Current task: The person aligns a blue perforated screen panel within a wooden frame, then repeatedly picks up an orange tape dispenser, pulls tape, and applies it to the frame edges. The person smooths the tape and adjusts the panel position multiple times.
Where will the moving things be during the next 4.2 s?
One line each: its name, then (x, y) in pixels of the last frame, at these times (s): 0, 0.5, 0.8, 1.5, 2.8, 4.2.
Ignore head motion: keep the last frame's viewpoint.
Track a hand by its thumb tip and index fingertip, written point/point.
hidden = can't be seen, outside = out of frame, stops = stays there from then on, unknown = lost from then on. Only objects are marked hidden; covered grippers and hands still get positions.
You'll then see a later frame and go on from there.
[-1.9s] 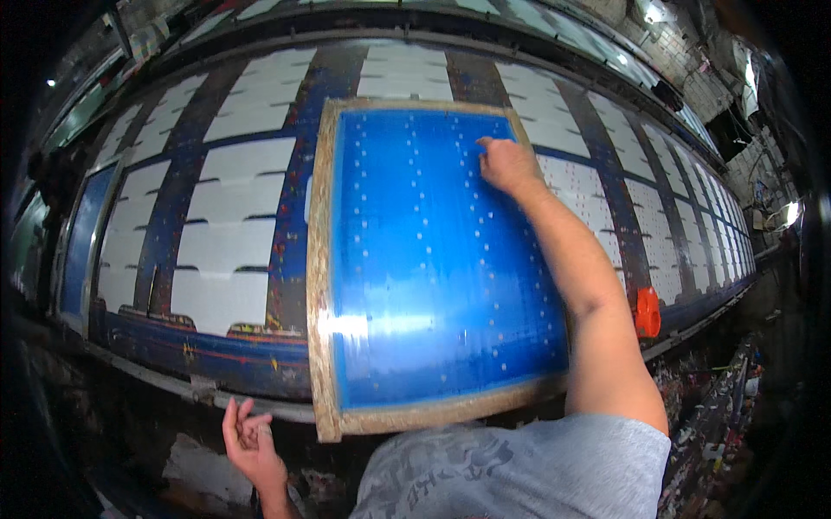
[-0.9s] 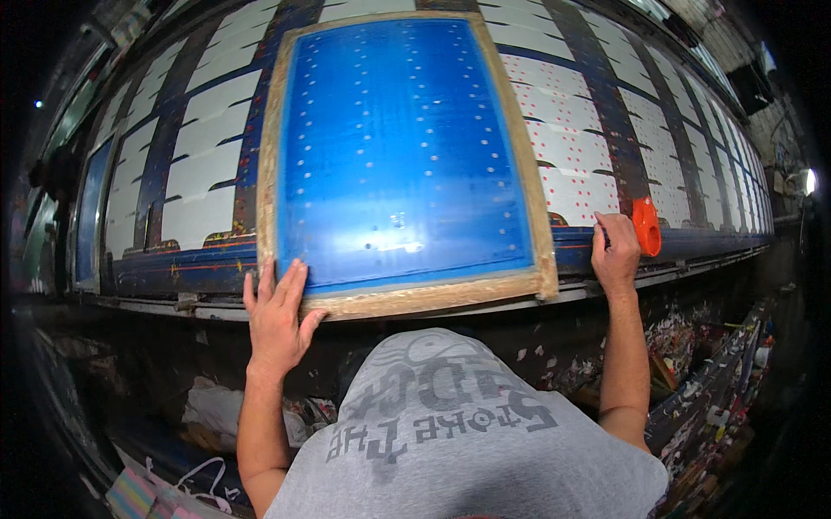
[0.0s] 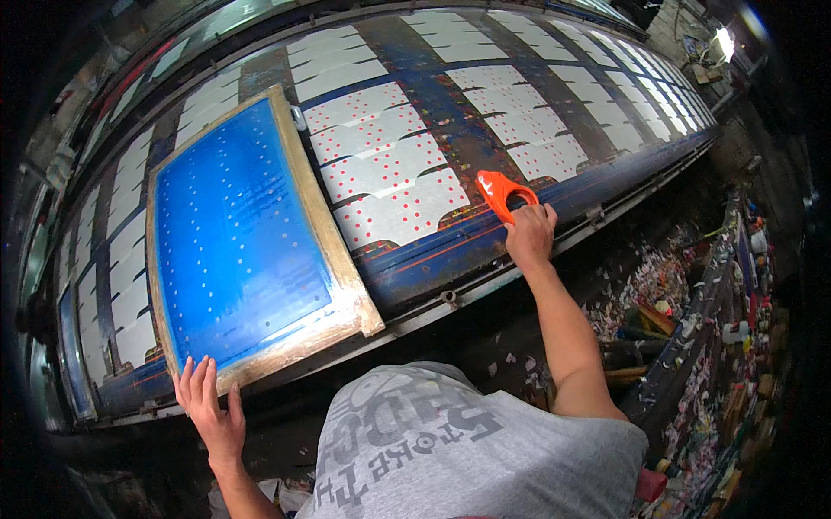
orange tape dispenser: (504, 195) (422, 260) (374, 337) (260, 410) (381, 258) (393, 228)
strip of clear tape: hidden hidden hidden hidden (249, 336) (236, 314)
left hand: (227, 389)/(211, 361) (295, 347)/(273, 317) (319, 382)/(309, 372) (234, 408)/(226, 403) (188, 368)/(189, 372) (146, 345)/(148, 352)
right hand: (508, 225)/(512, 218) (457, 262)/(448, 258) (420, 325)/(398, 324) (309, 423)/(300, 412) (413, 266)/(418, 236) (429, 252)/(434, 225)

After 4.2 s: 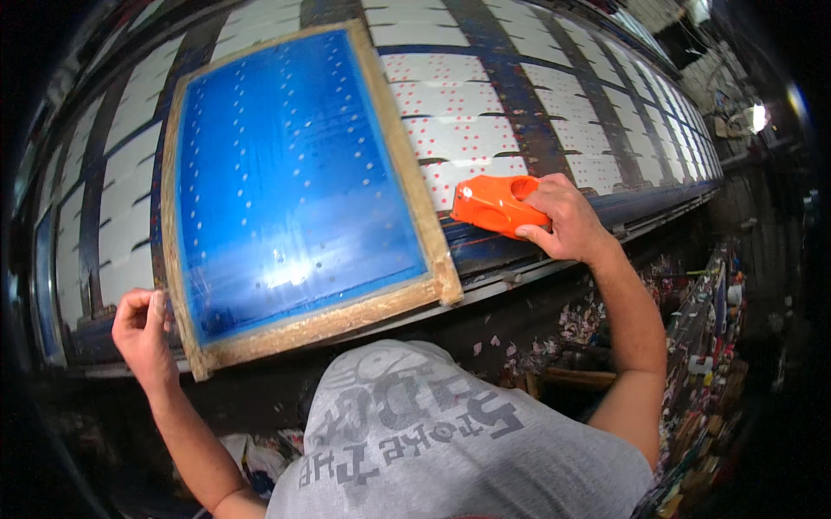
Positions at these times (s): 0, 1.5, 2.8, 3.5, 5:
orange tape dispenser: (499, 205) (634, 185) (568, 182) (571, 188) (571, 188)
strip of clear tape: (312, 266) (574, 177) (661, 116) outside (301, 285)
left hand: (156, 293)/(157, 301) (552, 238)/(569, 249) unknown
right hand: (521, 235)/(529, 212) (622, 202)/(633, 205) (553, 193)/(568, 188) (456, 252)/(426, 191) (441, 246)/(443, 229)

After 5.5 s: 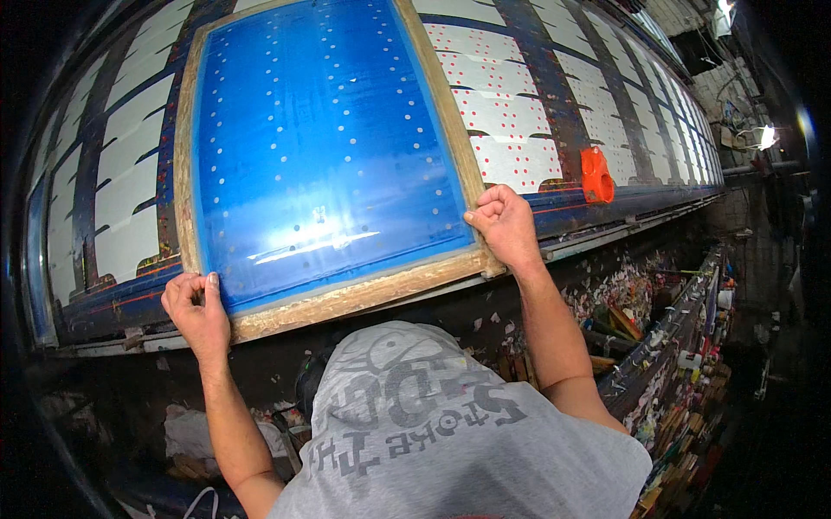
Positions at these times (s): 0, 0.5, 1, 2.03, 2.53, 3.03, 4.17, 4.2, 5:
left hand: (210, 277)/(206, 285) (210, 279)/(205, 286) (218, 277)/(211, 283) (221, 277)/(213, 284) (221, 278)/(213, 282) (232, 275)/(215, 283) (371, 324)/(325, 257) (381, 322)/(336, 254) (335, 317)/(282, 260)

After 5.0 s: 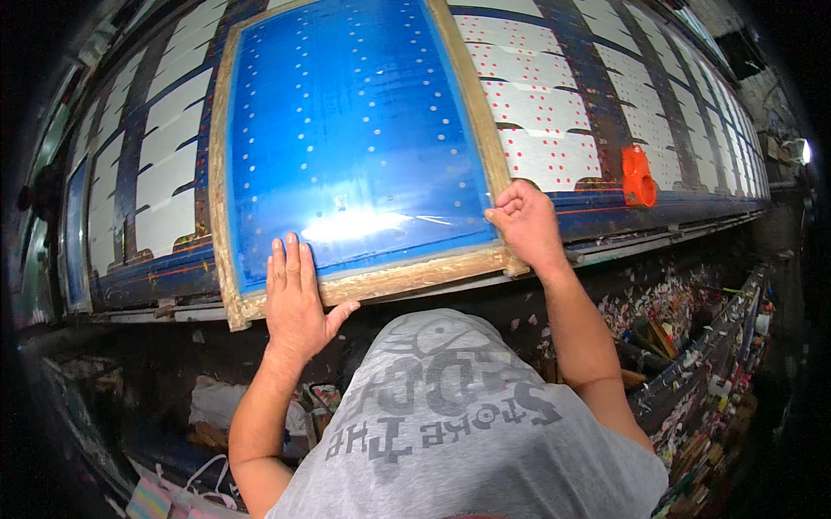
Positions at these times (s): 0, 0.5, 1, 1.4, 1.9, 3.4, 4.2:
orange tape dispenser: (638, 176) (638, 176) (638, 176) (638, 176) hidden (618, 186) (476, 294)
left hand: (354, 303)/(306, 244) (457, 287)/(461, 228) (470, 274)/(481, 222) (483, 263)/(504, 225) (581, 356)/(612, 283) (514, 251)/(544, 197) (394, 330)/(398, 320)
right hand: (487, 213)/(500, 208) (483, 213)/(496, 206) (508, 202)/(508, 195) (530, 188)/(532, 181) (677, 86)/(723, 44) (626, 208)/(624, 199) (523, 288)/(508, 281)

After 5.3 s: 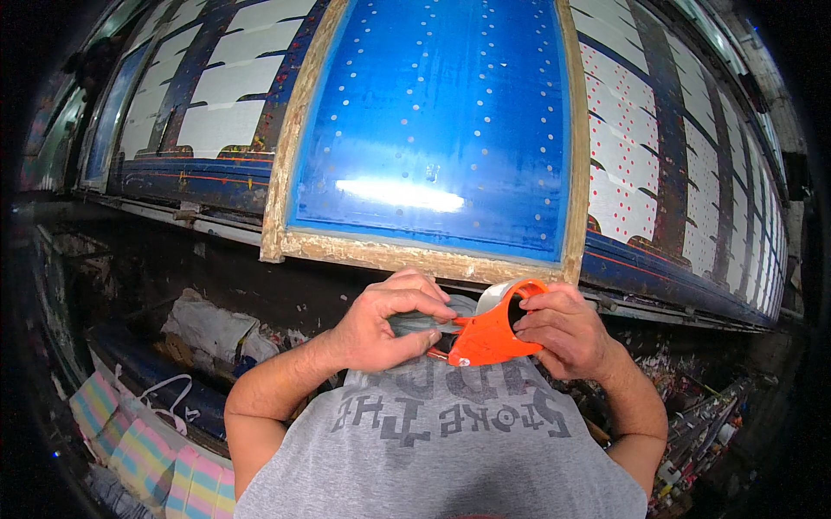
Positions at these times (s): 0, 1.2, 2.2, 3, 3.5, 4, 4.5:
orange tape dispenser: (496, 330) (609, 278) (745, 263) (682, 262) (685, 270) stops
strip of clear tape: hidden (428, 249) (671, 265) (789, 350) (778, 281) (557, 84) (435, 247)
left hand: (431, 338)/(449, 317) (264, 222)/(264, 220) (592, 298)/(628, 327) unknown
right hand: (534, 347)/(527, 336) (625, 306)/(639, 289) (734, 273)/(740, 285) (667, 264)/(676, 270) (676, 303)/(675, 213) (612, 243)/(607, 236) (601, 261)/(603, 258)

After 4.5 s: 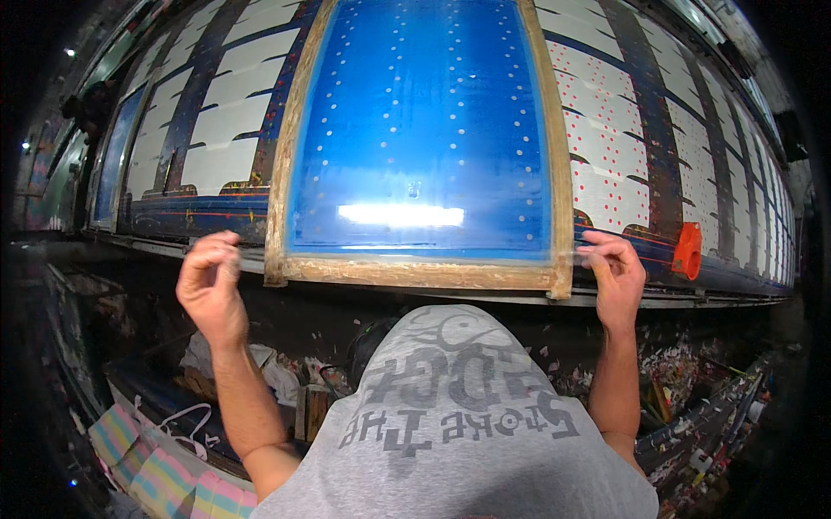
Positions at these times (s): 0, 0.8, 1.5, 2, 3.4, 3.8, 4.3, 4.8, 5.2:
left hand: (238, 251)/(228, 257) (290, 244)/(283, 245) (281, 240)/(273, 248) (293, 241)/(279, 246) (342, 284)/(338, 256) (387, 297)/(348, 238) (417, 297)/(393, 241) (367, 279)/(360, 241) (375, 280)/(355, 237)
right hand: (592, 253)/(594, 250) (570, 264)/(575, 246) (558, 258)/(567, 240) (559, 258)/(567, 238) (562, 255)/(569, 237) (563, 255)/(570, 236) (565, 256)/(572, 235) (504, 290)/(502, 277) (303, 189)/(275, 175)

